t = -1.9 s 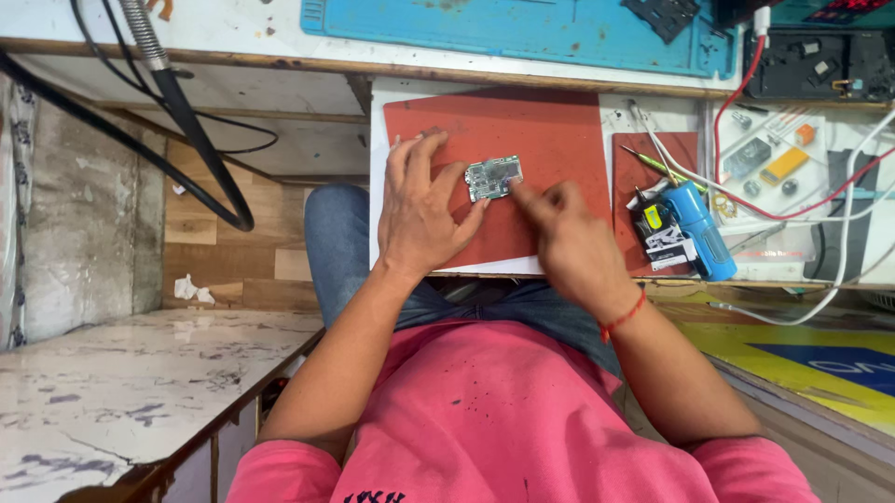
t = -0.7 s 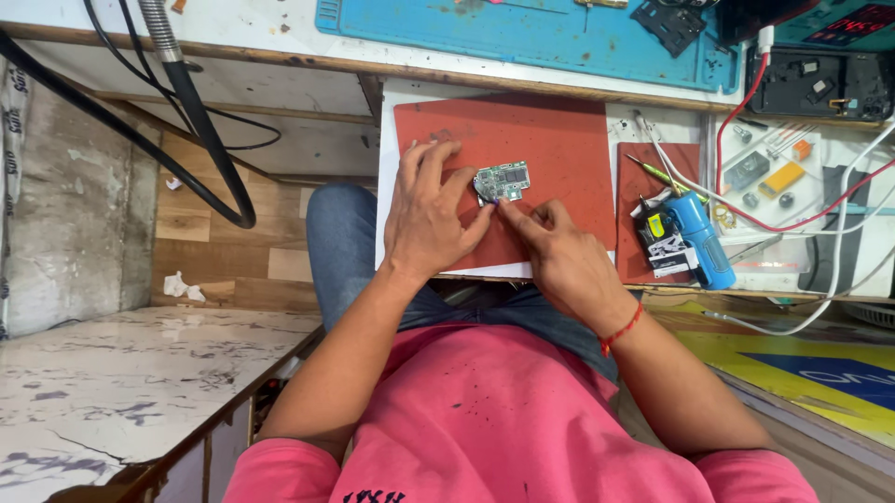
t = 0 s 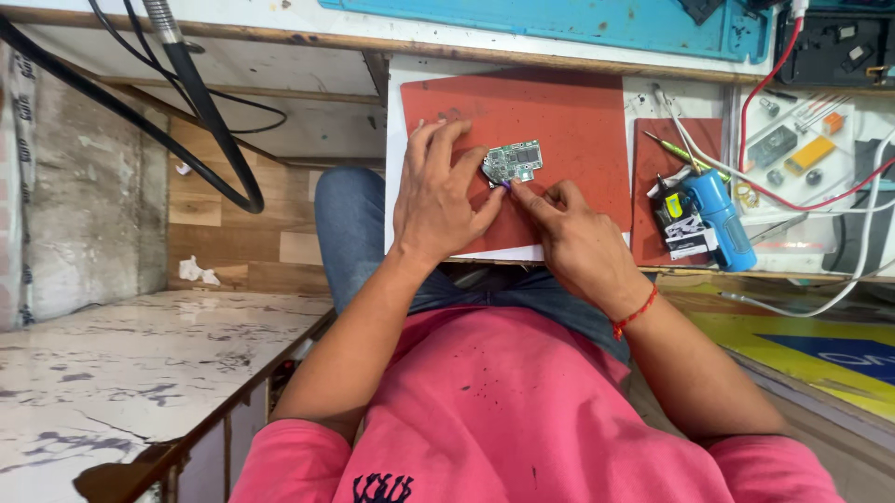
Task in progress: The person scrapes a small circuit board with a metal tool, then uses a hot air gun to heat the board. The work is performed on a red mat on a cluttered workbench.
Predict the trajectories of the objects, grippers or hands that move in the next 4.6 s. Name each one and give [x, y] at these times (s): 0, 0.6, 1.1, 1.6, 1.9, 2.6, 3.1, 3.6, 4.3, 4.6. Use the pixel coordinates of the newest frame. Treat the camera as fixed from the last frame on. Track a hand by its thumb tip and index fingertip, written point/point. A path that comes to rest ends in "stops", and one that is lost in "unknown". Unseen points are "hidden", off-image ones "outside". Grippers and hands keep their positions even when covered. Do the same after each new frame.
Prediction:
small purple-handled brush tool: [508, 184] [531, 148] [533, 155] [517, 184] [516, 182] [528, 159] [536, 150] [517, 185] [523, 182] [523, 199]
right hand: [544, 218]/[515, 177] [566, 199]/[540, 155] [570, 207]/[541, 161] [553, 219]/[517, 180] [557, 225]/[521, 180] [566, 207]/[535, 164] [576, 211]/[546, 160] [559, 224]/[519, 181] [557, 225]/[527, 178] [568, 231]/[535, 183]

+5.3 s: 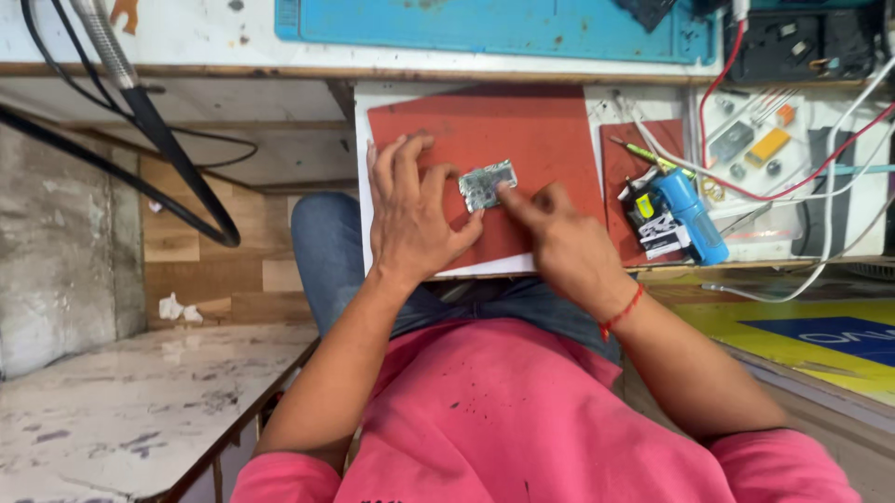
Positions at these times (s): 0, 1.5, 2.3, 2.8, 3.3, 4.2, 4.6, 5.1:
small purple-handled brush tool: [501, 187] [483, 199] [508, 164] [508, 176] [492, 202] [513, 163] [487, 193] [490, 194]
left hand: [478, 211]/[453, 174] [473, 211]/[455, 173] [480, 208]/[457, 170] [482, 207]/[457, 169] [479, 210]/[455, 161] [481, 204]/[461, 168] [480, 203]/[452, 168] [482, 205]/[458, 153]
right hand: [544, 230]/[503, 184] [530, 233]/[486, 195] [544, 213]/[517, 172] [547, 223]/[514, 180] [534, 239]/[493, 194] [545, 217]/[521, 171] [536, 228]/[490, 188] [539, 229]/[495, 190]

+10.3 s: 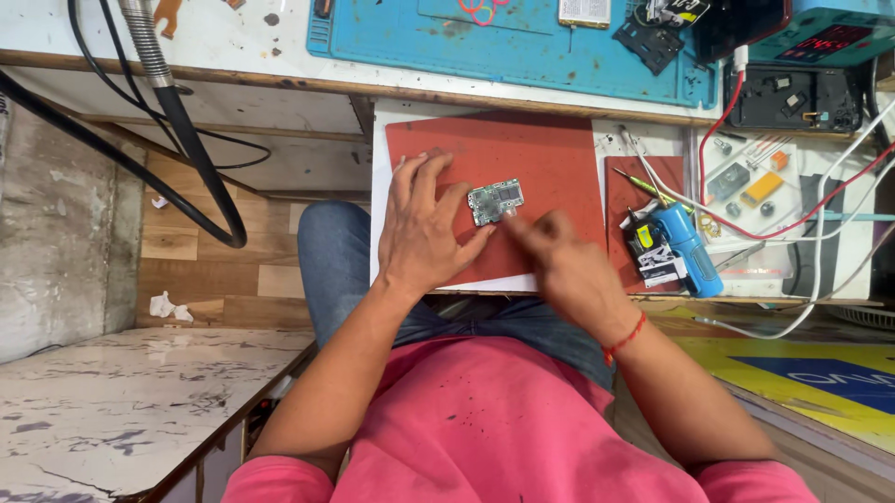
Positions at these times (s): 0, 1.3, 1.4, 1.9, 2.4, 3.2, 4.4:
small purple-handled brush tool: [505, 212] [521, 181] [503, 207] [494, 210] [516, 183] [524, 192] [522, 202]
right hand: [545, 257]/[511, 215] [553, 235]/[527, 185] [547, 247]/[509, 204] [533, 245]/[497, 206] [550, 234]/[526, 190] [556, 245]/[531, 198] [559, 248]/[527, 200]

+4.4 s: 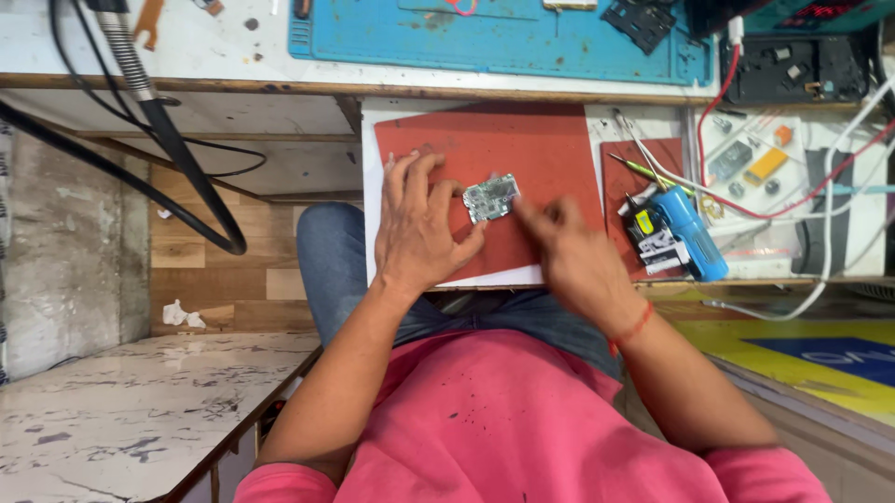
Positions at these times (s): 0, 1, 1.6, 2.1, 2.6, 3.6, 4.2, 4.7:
small purple-handled brush tool: [513, 200] [493, 222] [516, 182] [526, 178] [517, 197] [505, 187] [512, 200] [511, 181]
right hand: [553, 244]/[518, 198] [543, 253]/[495, 214] [553, 232]/[526, 189] [560, 237]/[529, 181] [551, 242]/[519, 194] [547, 233]/[513, 192] [543, 234]/[513, 196] [540, 227]/[515, 186]

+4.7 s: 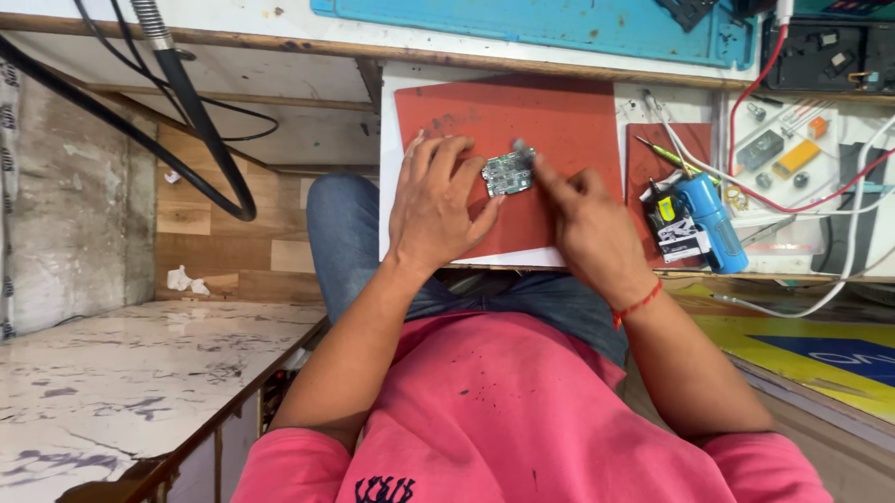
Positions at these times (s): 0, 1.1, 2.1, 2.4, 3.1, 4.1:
small purple-handled brush tool: [531, 158] [508, 194] [503, 190] [526, 167] [502, 190] [505, 197]
right hand: [558, 207]/[535, 163] [549, 232]/[508, 181] [548, 229]/[507, 183] [556, 209]/[529, 168] [534, 224]/[503, 184] [539, 235]/[506, 192]

